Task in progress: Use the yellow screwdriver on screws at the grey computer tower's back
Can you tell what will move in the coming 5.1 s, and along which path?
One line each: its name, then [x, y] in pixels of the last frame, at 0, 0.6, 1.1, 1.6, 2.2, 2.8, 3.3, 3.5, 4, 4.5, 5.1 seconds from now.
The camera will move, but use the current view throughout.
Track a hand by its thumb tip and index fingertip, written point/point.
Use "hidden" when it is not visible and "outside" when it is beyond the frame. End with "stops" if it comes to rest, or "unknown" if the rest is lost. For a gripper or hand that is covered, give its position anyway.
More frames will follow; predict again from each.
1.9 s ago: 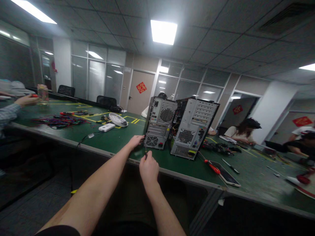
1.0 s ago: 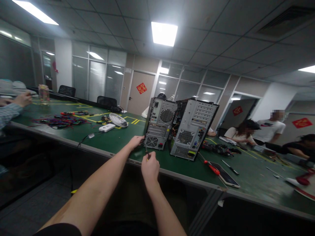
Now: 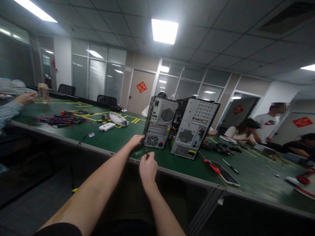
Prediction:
yellow and black screwdriver: [147, 155] [147, 156] [150, 178] [158, 176] [163, 173] [174, 170] [174, 169] [174, 169] [173, 168] [172, 168] [170, 162]
left hand: [146, 136]/[146, 139] [145, 135]/[145, 137] [121, 136]/[119, 135] [119, 136]/[118, 136] [124, 136]/[124, 136] [167, 147]/[165, 148] [167, 150]/[165, 150] [167, 150]/[166, 150] [168, 152]/[167, 151] [167, 152]/[167, 151] [165, 153]/[162, 147]
right hand: [147, 156]/[146, 155] [147, 158]/[147, 158] [151, 186]/[150, 180] [160, 185]/[158, 179] [164, 182]/[162, 176] [174, 178]/[174, 171] [176, 177]/[175, 171] [175, 177]/[174, 170] [175, 177]/[174, 170] [174, 176]/[173, 169] [171, 167]/[169, 162]

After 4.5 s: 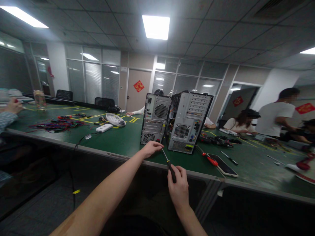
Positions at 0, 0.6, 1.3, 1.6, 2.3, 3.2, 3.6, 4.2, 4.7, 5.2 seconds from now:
yellow and black screwdriver: [169, 163] [167, 158] [163, 155] [163, 155] [161, 155] [160, 154] [160, 155] [160, 154] [160, 158] [161, 162]
left hand: [164, 148]/[164, 147] [162, 150]/[159, 144] stops
right hand: [170, 171]/[170, 164] [168, 163]/[166, 158] [164, 159]/[162, 154] [163, 158]/[162, 154] [162, 158]/[161, 154] [161, 158]/[159, 154] [160, 158]/[159, 154] [160, 158]/[159, 155] [159, 160]/[159, 155] [160, 163]/[159, 160]

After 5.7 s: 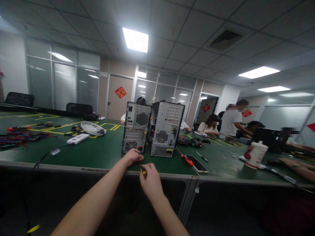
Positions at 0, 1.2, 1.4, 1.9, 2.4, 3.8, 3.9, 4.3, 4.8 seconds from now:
left hand: [144, 157]/[140, 152] [143, 155]/[139, 151] [143, 155]/[139, 151] [144, 155]/[138, 150] [144, 155]/[139, 150] [118, 150]/[115, 148] stops
right hand: [142, 173]/[140, 167] [141, 172]/[138, 167] [142, 173]/[139, 167] [141, 170]/[140, 165] [141, 171]/[139, 166] [145, 172]/[142, 168] [144, 172]/[144, 169] stops

